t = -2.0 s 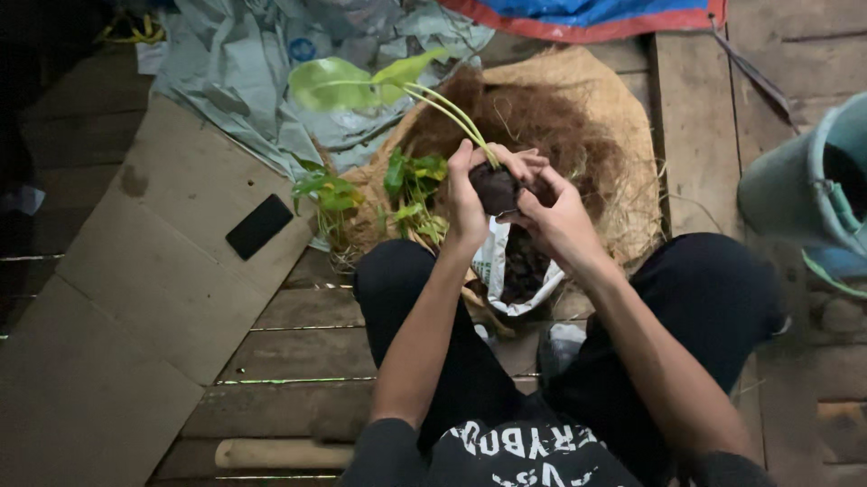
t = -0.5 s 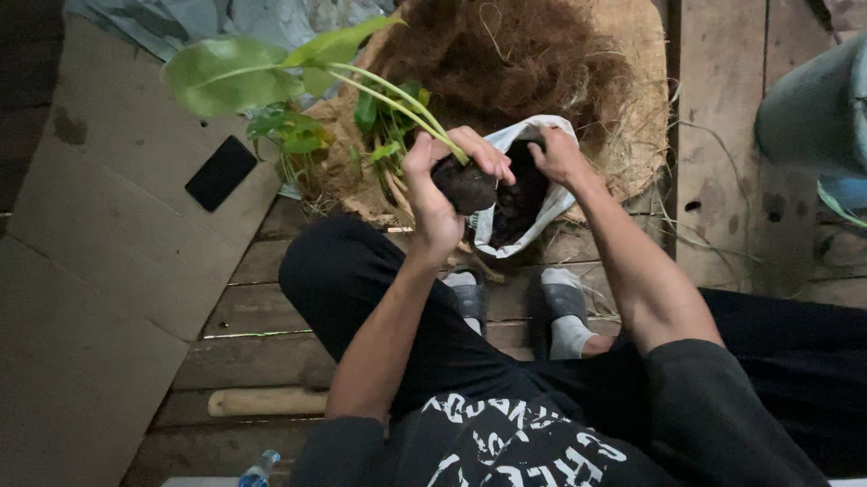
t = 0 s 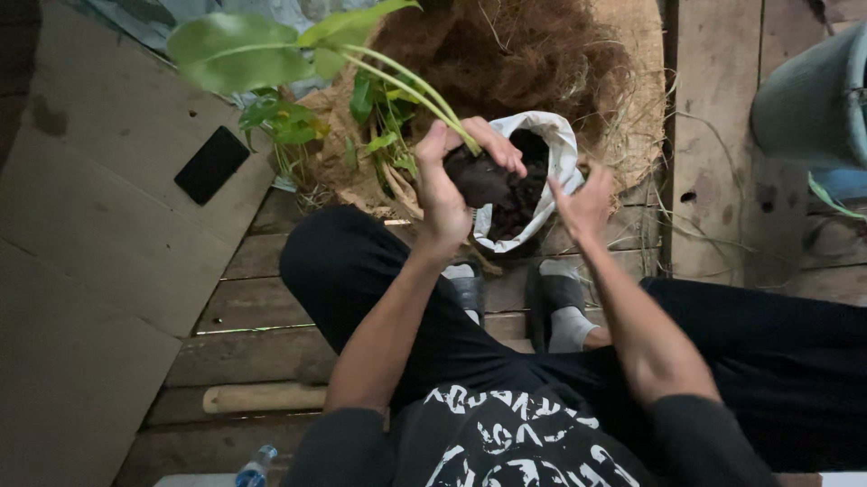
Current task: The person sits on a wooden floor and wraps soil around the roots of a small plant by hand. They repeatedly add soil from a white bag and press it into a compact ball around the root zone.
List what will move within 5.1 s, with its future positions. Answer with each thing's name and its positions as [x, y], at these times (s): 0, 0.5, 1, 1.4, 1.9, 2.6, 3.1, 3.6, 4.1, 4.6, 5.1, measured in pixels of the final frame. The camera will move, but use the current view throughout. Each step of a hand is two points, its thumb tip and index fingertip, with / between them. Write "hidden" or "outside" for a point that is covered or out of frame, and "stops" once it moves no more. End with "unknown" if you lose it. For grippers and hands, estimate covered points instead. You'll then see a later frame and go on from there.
left hand: [433, 120]/[496, 163] [434, 117]/[494, 158] [443, 120]/[502, 162] [438, 117]/[495, 156] [446, 121]/[502, 159] [450, 122]/[503, 162] [445, 123]/[498, 163] stops
right hand: [551, 178]/[584, 162] [575, 195]/[558, 186] [568, 181]/[551, 171] [550, 172]/[559, 166] [543, 165]/[539, 146] [526, 175]/[535, 150] [522, 175]/[527, 161] [523, 181]/[526, 157] [515, 173]/[520, 155] [534, 150]/[536, 142] [539, 142]/[542, 167]

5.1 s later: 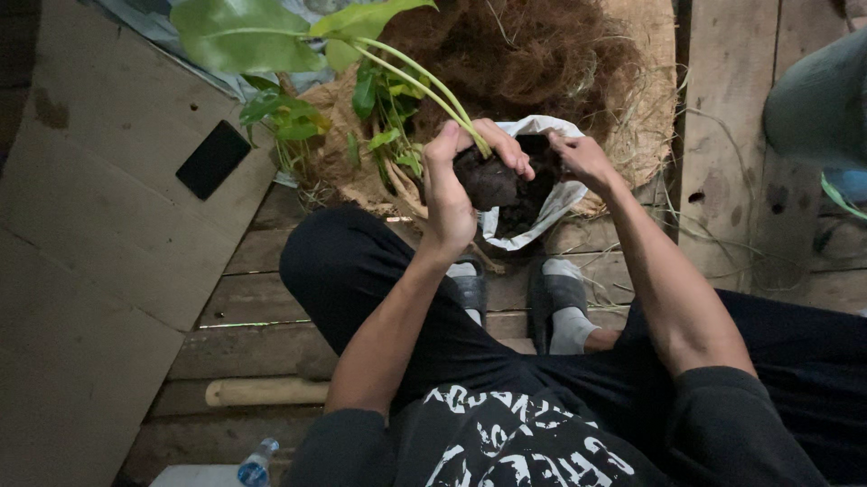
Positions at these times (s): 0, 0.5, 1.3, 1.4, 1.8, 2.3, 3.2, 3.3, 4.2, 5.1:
right hand: [551, 134]/[553, 160] [528, 164]/[524, 152] [548, 148]/[539, 145] [550, 146]/[535, 142] [551, 148]/[544, 147] [545, 154]/[546, 138] [517, 182]/[520, 175] [518, 184]/[520, 180] [515, 202]/[513, 196] [517, 195]/[511, 177]

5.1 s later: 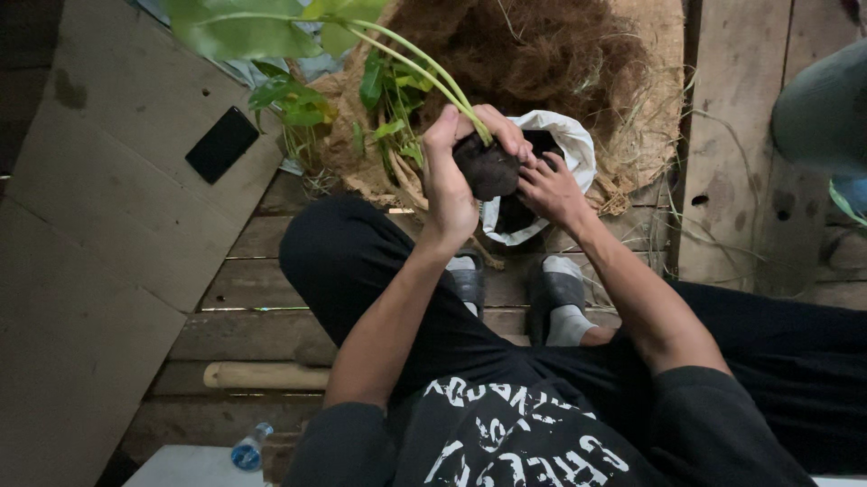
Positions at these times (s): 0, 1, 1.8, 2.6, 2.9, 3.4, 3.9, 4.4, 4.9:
green plant with soil root ball: [488, 160] [505, 168] [500, 148] [502, 147] [492, 153] [509, 163] [498, 151] [493, 149] [518, 151]
dark clump of soil: hidden [595, 125] [564, 146] [557, 146] [596, 126] [555, 151] [532, 142] hidden hidden
left hand: [445, 110]/[505, 153] [465, 115]/[521, 158] [451, 92]/[514, 134] [452, 83]/[516, 133] [443, 99]/[502, 146] [459, 105]/[521, 162] [444, 100]/[514, 119] [430, 106]/[522, 111] [460, 98]/[561, 93]
right hand: [519, 195]/[513, 177] [598, 134]/[586, 127] [561, 154]/[563, 139] [565, 150]/[559, 135] [596, 154]/[585, 119] [574, 160]/[566, 126] [552, 144]/[542, 123] [527, 160]/[534, 116] [516, 197]/[555, 113]

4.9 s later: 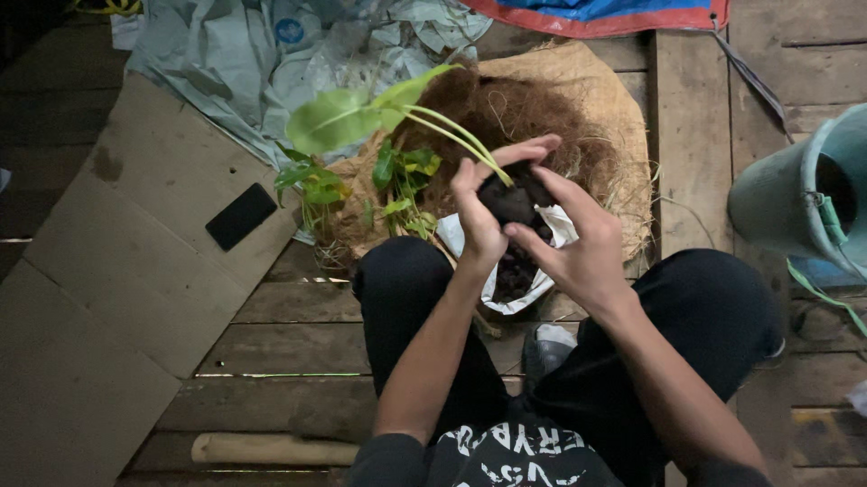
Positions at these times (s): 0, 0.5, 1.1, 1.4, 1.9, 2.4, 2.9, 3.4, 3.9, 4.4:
green plant with soil root ball: [509, 196] [529, 201] [551, 188] [551, 186] [525, 191] [501, 195] [469, 197] [477, 204] [490, 207] [500, 213]
left hand: [464, 157]/[541, 155] [504, 167]/[568, 169] [522, 160]/[569, 179] [520, 152]/[564, 174] [493, 157]/[544, 177] [458, 161]/[513, 181] [435, 173]/[480, 182] [441, 175]/[487, 189] [450, 171]/[506, 192] [456, 169]/[519, 202]
right hand: [508, 232]/[537, 168] [527, 233]/[544, 175] [563, 219]/[592, 179] [567, 219]/[592, 176] [542, 229]/[555, 187] [526, 234]/[533, 198] [495, 234]/[499, 196] [500, 236]/[504, 186] [519, 223]/[525, 178] [534, 216]/[524, 189]

